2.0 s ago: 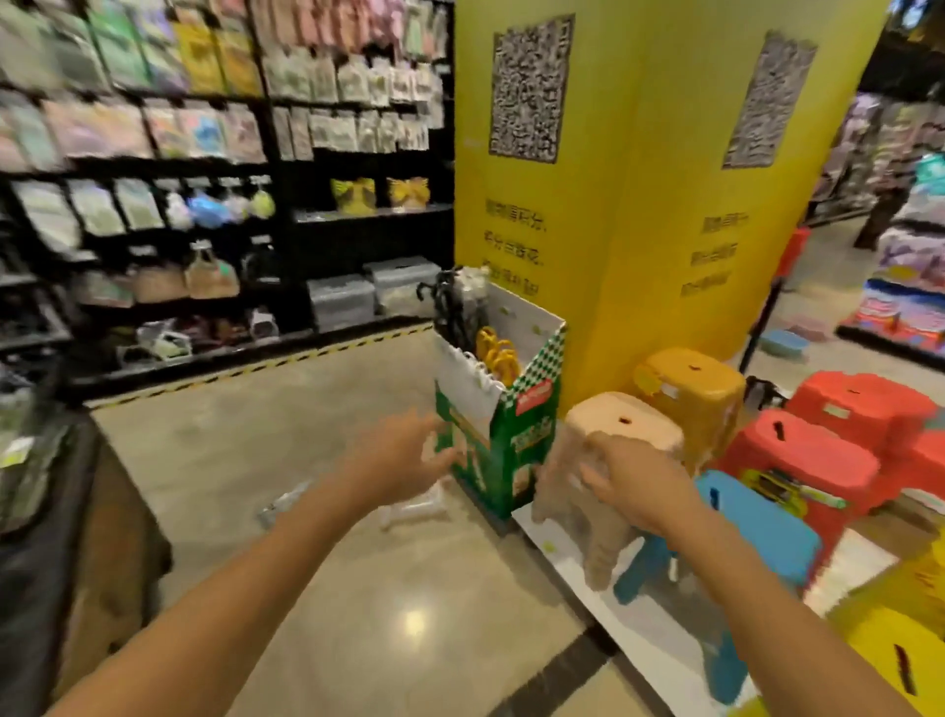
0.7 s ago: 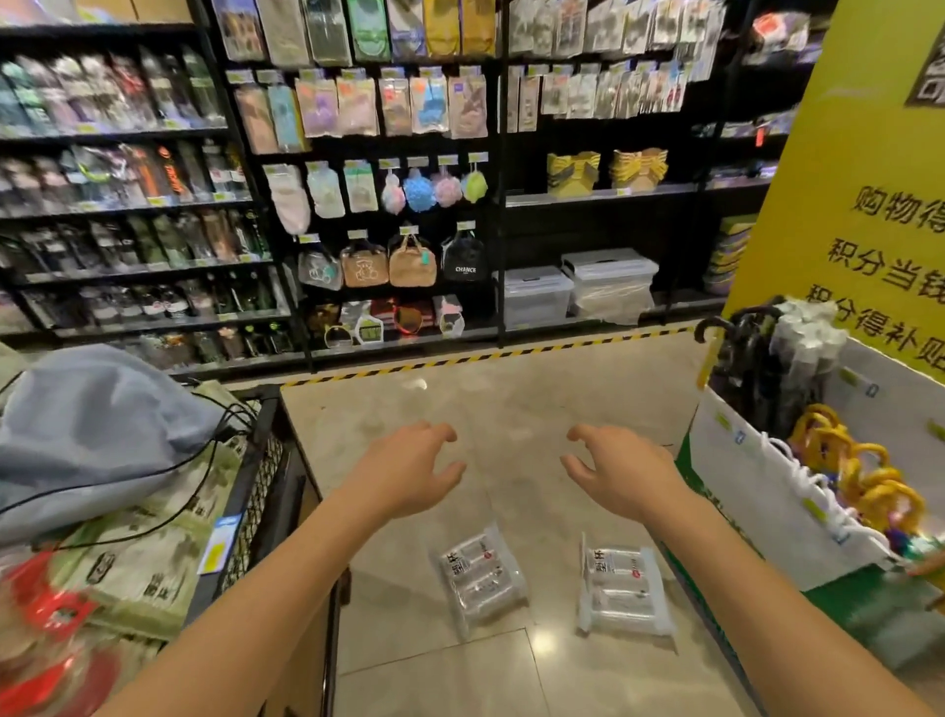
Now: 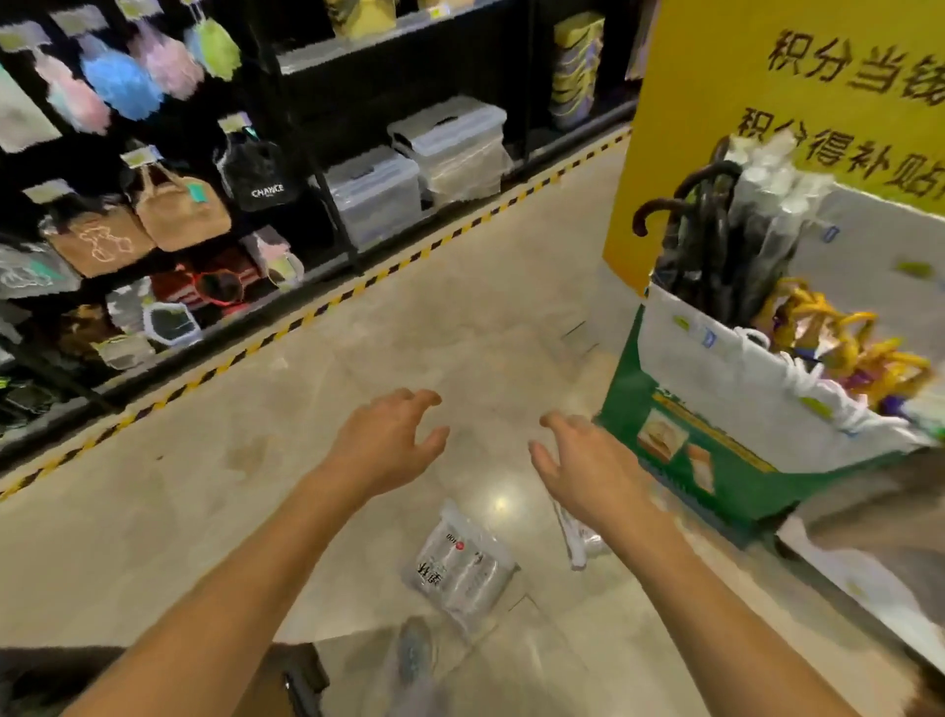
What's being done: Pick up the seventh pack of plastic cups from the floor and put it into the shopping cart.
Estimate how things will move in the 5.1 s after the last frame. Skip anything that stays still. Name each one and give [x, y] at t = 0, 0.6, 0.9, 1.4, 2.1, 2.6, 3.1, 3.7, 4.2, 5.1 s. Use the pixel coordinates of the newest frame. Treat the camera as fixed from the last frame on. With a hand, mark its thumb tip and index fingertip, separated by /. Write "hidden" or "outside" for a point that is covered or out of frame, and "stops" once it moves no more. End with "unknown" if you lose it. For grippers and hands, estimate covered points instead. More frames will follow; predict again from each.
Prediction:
clear pack of plastic cups: [461, 568] [461, 568] [461, 568] [461, 540] [594, 372] [938, 427] outside hidden hidden hidden
left hand: [449, 424]/[439, 393] [435, 468]/[440, 449] [440, 520]/[445, 500] [444, 520]/[446, 499] [564, 323]/[568, 276] [932, 304]/outside outside unknown
right hand: [535, 439]/[544, 422] [483, 512]/[496, 495] [480, 549]/[498, 538] [486, 548]/[500, 535] [672, 376]/[701, 339] outside unknown

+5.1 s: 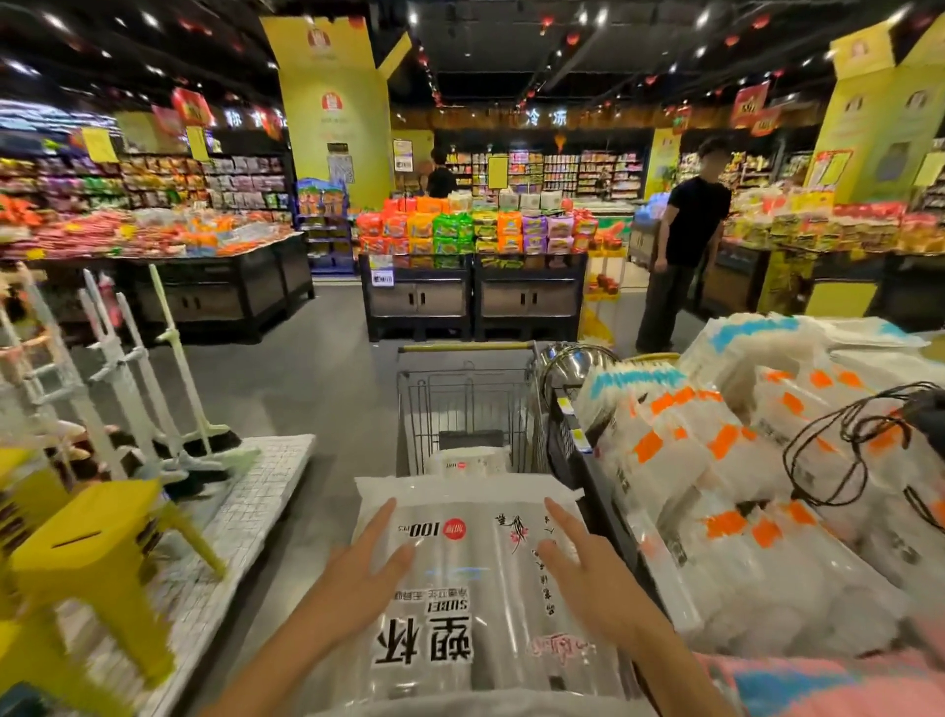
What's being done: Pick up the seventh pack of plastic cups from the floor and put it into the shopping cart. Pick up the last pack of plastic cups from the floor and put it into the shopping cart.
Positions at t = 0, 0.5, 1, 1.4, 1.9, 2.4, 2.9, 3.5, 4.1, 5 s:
clear pack of plastic cups: [470, 591] [454, 440] [466, 422] [470, 452] [471, 454] [463, 461] stops
left hand: [416, 540]/[397, 491] [429, 415]/[417, 395] [446, 403]/[435, 390] [452, 434]/[442, 424] [450, 438]/[441, 427] [424, 362]/[417, 364] [289, 367]/[268, 367] outside unknown
right hand: [540, 532]/[543, 488] [502, 421]/[511, 399] [495, 408]/[501, 395] [493, 436]/[500, 424] [493, 437]/[498, 426] [462, 371]/[463, 368] [333, 363]/[323, 354] outside unknown

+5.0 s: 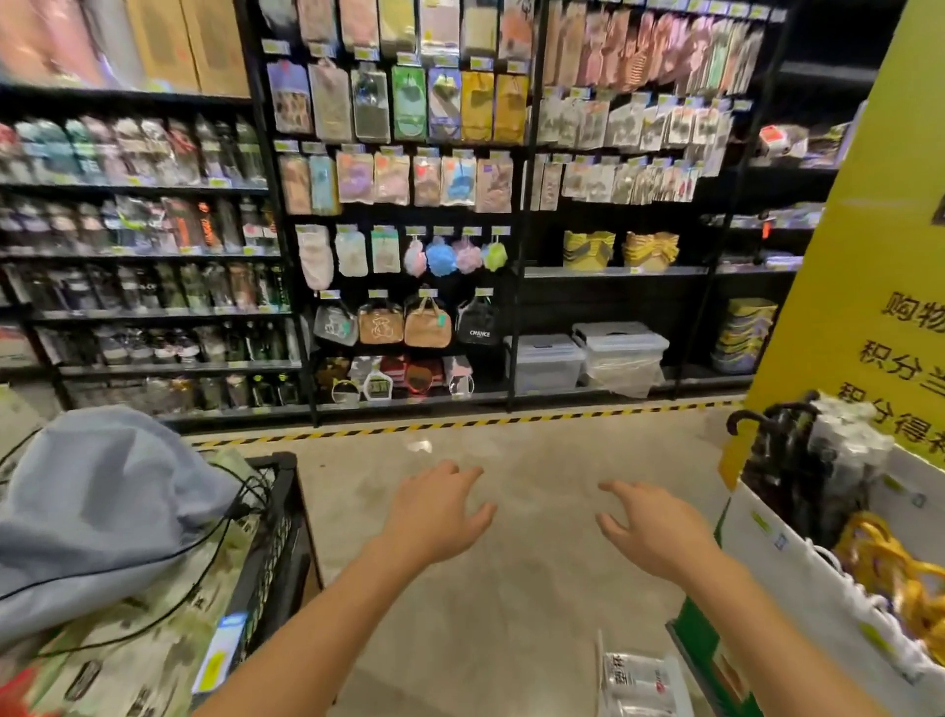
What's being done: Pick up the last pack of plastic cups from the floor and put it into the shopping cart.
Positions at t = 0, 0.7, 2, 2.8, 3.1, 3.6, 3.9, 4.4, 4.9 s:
clear pack of plastic cups: [642, 689] [642, 689] [642, 698] [698, 698] [780, 640] [721, 610] [664, 709] outside hidden
left hand: [498, 499]/[483, 462] [590, 385]/[591, 371] [654, 644]/[674, 642] [719, 631]/[750, 626] [808, 544]/[863, 548] [775, 490]/[871, 522] [738, 553]/[858, 616] outside unknown
right hand: [595, 506]/[596, 474] [640, 412]/[653, 404] [664, 703]/outside [722, 695]/outside [793, 610]/[860, 656] [668, 511]/[691, 577] [589, 563]/[580, 688] unknown

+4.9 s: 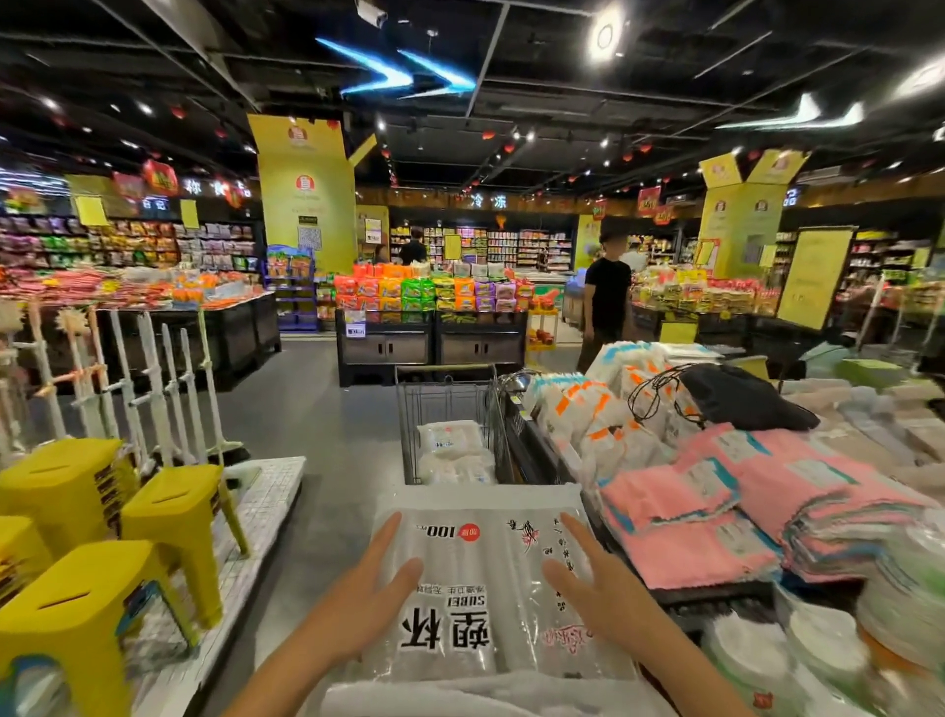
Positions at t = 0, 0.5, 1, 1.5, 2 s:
clear pack of plastic cups: [480, 594] [487, 453] [459, 409] [460, 406] [464, 441]
left hand: [424, 556]/[402, 508] [451, 431]/[435, 411] [432, 392]/[421, 379] [439, 394]/[431, 383] [444, 436]/[437, 424]
right hand: [546, 562]/[561, 509] [522, 438]/[530, 415] [483, 397]/[491, 384] [480, 399]/[489, 388] [480, 438]/[486, 429]

